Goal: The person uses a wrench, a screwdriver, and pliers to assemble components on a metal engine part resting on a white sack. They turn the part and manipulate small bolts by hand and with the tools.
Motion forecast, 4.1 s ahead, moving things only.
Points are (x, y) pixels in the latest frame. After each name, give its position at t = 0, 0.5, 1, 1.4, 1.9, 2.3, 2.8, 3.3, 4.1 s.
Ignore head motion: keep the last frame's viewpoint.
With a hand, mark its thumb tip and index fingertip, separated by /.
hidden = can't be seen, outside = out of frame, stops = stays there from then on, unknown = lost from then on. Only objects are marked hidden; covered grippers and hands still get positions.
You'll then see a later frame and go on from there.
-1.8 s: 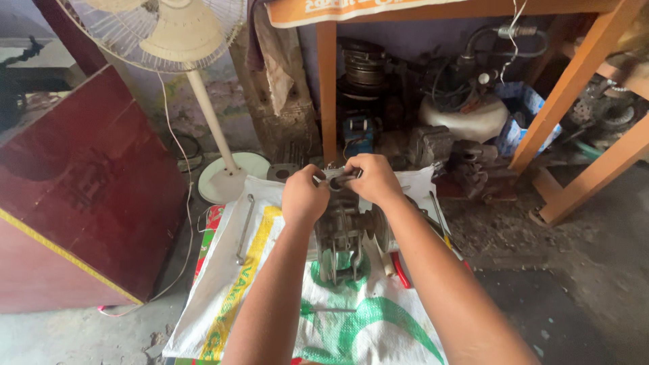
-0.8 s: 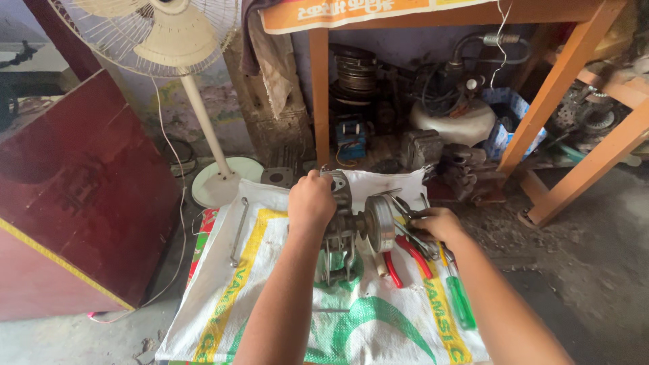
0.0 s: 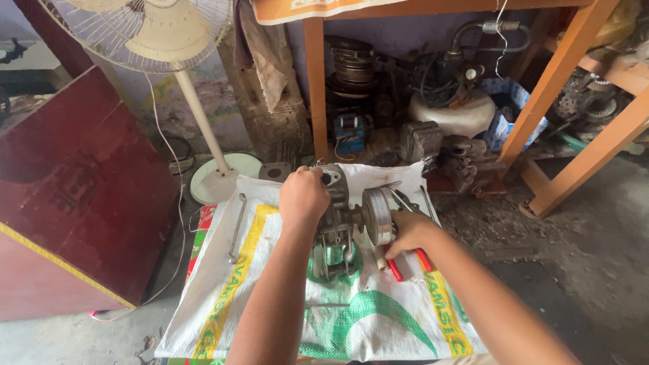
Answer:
flat metal blade with a hole: hidden hidden hidden hidden hidden hidden (417, 214) (412, 213) (405, 208)
right hand: (390, 257)/(389, 225) (400, 251)/(391, 234) (407, 230)/(395, 218) (403, 188)/(406, 182) (423, 200)/(423, 192) (432, 227)/(442, 215) (424, 221)/(419, 218) (416, 223)/(421, 220) (407, 208)/(406, 202)

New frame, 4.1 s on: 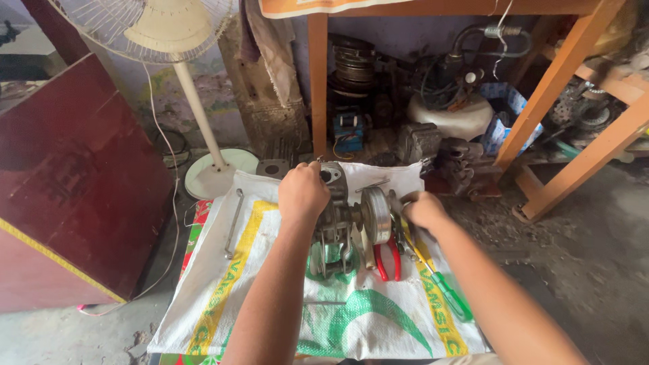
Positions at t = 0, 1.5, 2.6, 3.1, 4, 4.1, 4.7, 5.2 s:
flat metal blade with a hole: (402, 207) (358, 169) (359, 178) (376, 172) (373, 175) (372, 174) (372, 176) (373, 181)
left hand: (319, 180)/(315, 177) (319, 177)/(315, 177) (350, 215)/(342, 199) (343, 205)/(346, 198) (342, 208)/(345, 199) (343, 209)/(345, 199) (354, 218)/(346, 200) (350, 211)/(345, 198)
right hand: (403, 207)/(403, 201) (351, 182)/(346, 170) (353, 186)/(348, 180) (360, 177)/(356, 173) (360, 181)/(356, 181) stops

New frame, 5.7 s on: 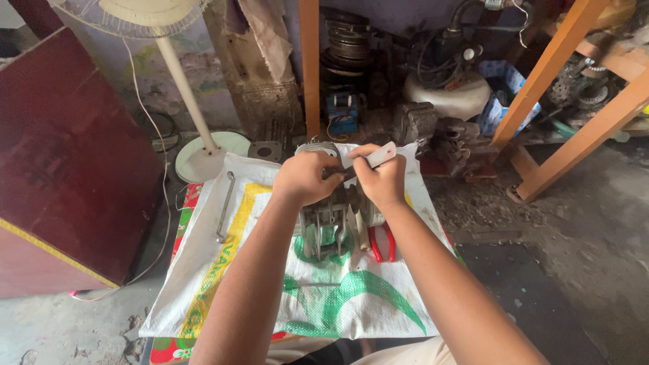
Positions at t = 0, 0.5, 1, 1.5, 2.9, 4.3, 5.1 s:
flat metal blade with a hole: (371, 160) (368, 163) (362, 166) (363, 166) (367, 166) (334, 160) (339, 170)
left hand: (340, 179)/(337, 168) (339, 184)/(339, 173) (337, 181)/(339, 175) (337, 181)/(339, 175) (338, 182)/(341, 174) (333, 170)/(327, 130) (326, 174)/(325, 143)
right hand: (358, 158)/(352, 157) (350, 162)/(348, 158) (347, 161)/(352, 170) (344, 170)/(357, 179) (348, 172)/(354, 179) (333, 183)/(341, 169) (351, 204)/(349, 182)

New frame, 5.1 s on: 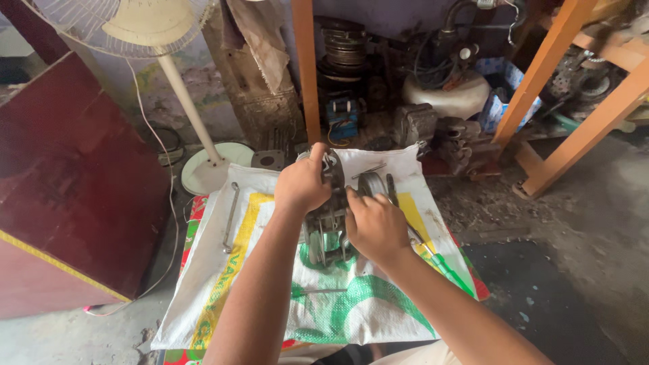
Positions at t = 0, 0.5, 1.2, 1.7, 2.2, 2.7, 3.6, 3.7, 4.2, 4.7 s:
flat metal blade with a hole: (338, 177) (338, 176) (339, 182) (339, 175) (339, 172) (389, 179) (411, 217) stops
left hand: (326, 182)/(323, 151) (329, 191)/(332, 184) (335, 195)/(332, 188) (335, 197)/(326, 191) (335, 195)/(328, 188) (334, 195)/(329, 188) (333, 195)/(331, 184) stops
right hand: (351, 211)/(348, 189) (345, 203)/(346, 185) (345, 214)/(346, 202) (346, 204)/(345, 191) (346, 203)/(346, 194) (400, 205)/(402, 188) (423, 227)/(426, 219) (425, 229)/(427, 221) (423, 232)/(428, 217) (427, 228)/(430, 225)

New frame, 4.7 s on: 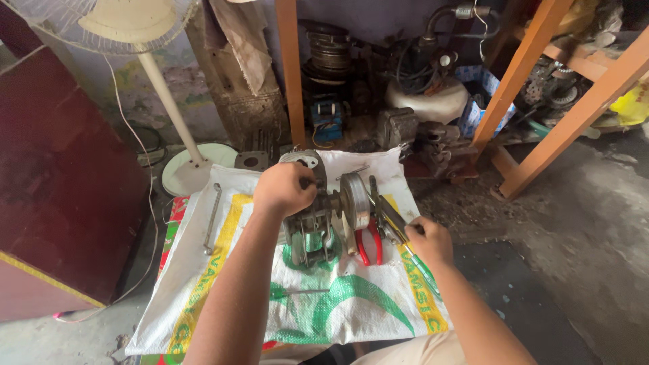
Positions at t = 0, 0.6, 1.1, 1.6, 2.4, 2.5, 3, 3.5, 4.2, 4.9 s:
flat metal blade with a hole: (392, 214) (394, 213) (403, 197) (312, 176) (316, 180) (318, 183) (348, 182) (389, 203) stops
silver wrench: (389, 232) (389, 232) (389, 232) (389, 232) (389, 232) (389, 232) (389, 232) (389, 232) (382, 222) (381, 210)
right hand: (408, 226)/(412, 223) (408, 223)/(413, 217) (397, 194)/(400, 197) (322, 195)/(331, 196) (323, 208)/(330, 199) (326, 216)/(334, 210) (368, 195)/(368, 200) (404, 227)/(413, 217) (382, 234)/(386, 220) (391, 215)/(398, 211)

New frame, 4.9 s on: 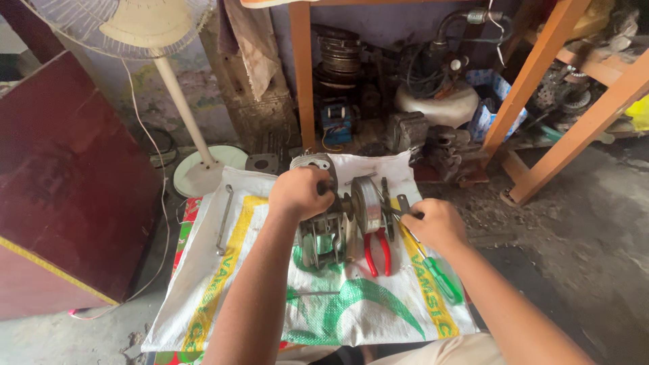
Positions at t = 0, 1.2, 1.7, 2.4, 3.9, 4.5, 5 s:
silver wrench: (396, 213) (357, 146) (360, 154) (358, 163) (354, 165) (352, 173) (353, 175)
left hand: (329, 196)/(327, 187) (329, 196)/(330, 189) (327, 196)/(335, 187) (340, 211)/(316, 155) (321, 178)/(314, 161) stops
right hand: (404, 218)/(411, 214) (371, 95)/(364, 111) (369, 122)/(365, 133) (365, 110)/(365, 143) (370, 115)/(363, 118) (381, 111)/(379, 146) (378, 116)/(380, 150)

